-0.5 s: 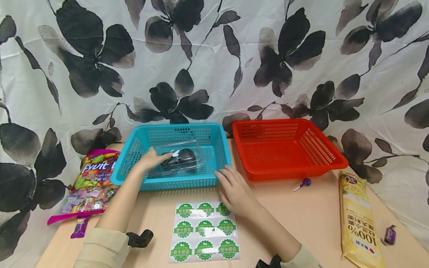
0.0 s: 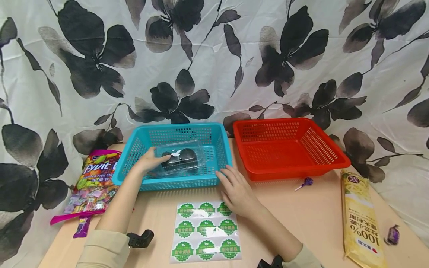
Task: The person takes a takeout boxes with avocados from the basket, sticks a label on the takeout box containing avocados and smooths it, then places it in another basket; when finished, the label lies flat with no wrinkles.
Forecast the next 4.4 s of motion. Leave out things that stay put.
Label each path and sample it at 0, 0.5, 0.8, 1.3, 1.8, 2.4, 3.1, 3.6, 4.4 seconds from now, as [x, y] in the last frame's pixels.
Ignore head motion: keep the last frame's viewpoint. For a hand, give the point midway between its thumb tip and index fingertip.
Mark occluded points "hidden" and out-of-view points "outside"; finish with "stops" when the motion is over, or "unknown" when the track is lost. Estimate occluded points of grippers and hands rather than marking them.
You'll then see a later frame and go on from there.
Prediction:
clear takeout box with avocados: [180, 158] [181, 156] [182, 156] [181, 156] [180, 156] [180, 156] [181, 155] [182, 146] [189, 134]
left hand: [160, 151] [156, 150] [156, 151] [158, 147] [161, 150] [164, 153] [166, 152] [165, 142] [164, 130]
right hand: [219, 182] [219, 182] [219, 182] [215, 183] [197, 162] [194, 151] [193, 151] [196, 140] [212, 128]

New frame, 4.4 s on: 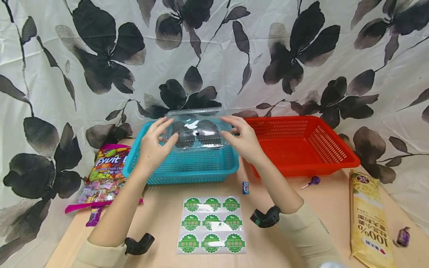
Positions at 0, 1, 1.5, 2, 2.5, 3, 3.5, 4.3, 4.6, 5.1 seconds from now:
clear takeout box with avocados: [197, 130] [232, 182] [245, 203] [241, 209] stops
left hand: [173, 126] [204, 185] [220, 207] [217, 212] [216, 212] [215, 213] [198, 199] [194, 205] [193, 206] [190, 209]
right hand: [219, 124] [263, 178] [274, 198] [268, 205] [266, 208] stops

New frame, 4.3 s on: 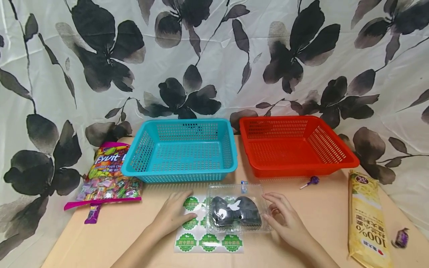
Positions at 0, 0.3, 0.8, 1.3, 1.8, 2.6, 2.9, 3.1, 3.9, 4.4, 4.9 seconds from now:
white sheet of green labels: [209, 223] [209, 223] [209, 223] [209, 223] [209, 223] [208, 221] [202, 220] [195, 221] [163, 208] [174, 215] [191, 216]
round green label: hidden hidden hidden hidden hidden hidden hidden hidden [188, 186] [202, 192] [216, 209]
left hand: [193, 204] [191, 205] [188, 207] [187, 209] [186, 212] [184, 204] [176, 203] [168, 205] [129, 196] [139, 199] [157, 201]
right hand: [263, 208] [262, 208] [263, 209] [263, 209] [264, 208] [264, 208] [264, 208] [263, 208] [261, 200] [232, 198] [219, 201]

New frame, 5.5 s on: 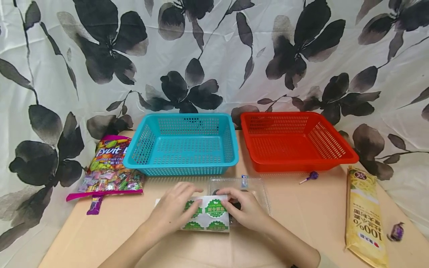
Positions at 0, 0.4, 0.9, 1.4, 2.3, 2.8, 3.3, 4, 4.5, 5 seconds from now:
white sheet of green labels: [195, 215] [196, 218] [195, 218] [195, 218] [186, 224] [161, 219] [169, 210] stops
round green label: [215, 208] [217, 208] [214, 205] [214, 207] [214, 213] [228, 191] [236, 194] stops
left hand: [199, 197] [216, 203] [213, 198] [214, 202] [198, 201] [174, 193] [176, 184] [187, 189] [220, 198] [227, 204]
right hand: [218, 200] [219, 200] [220, 201] [219, 204] [220, 208] [234, 190] [241, 192] stops

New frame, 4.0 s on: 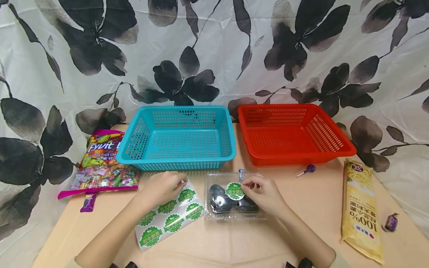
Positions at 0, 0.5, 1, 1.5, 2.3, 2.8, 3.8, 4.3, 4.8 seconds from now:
left hand: [184, 185] [218, 195] [225, 200] [224, 202] [225, 203] [223, 202] [215, 197] [219, 201] [219, 202]
right hand: [240, 189] [240, 189] [239, 189] [239, 189] [238, 189] [239, 196] [259, 189] stops

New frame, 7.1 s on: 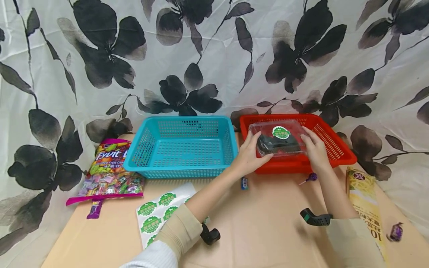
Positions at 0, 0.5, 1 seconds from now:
right hand: [304, 130] [300, 133] [297, 138]

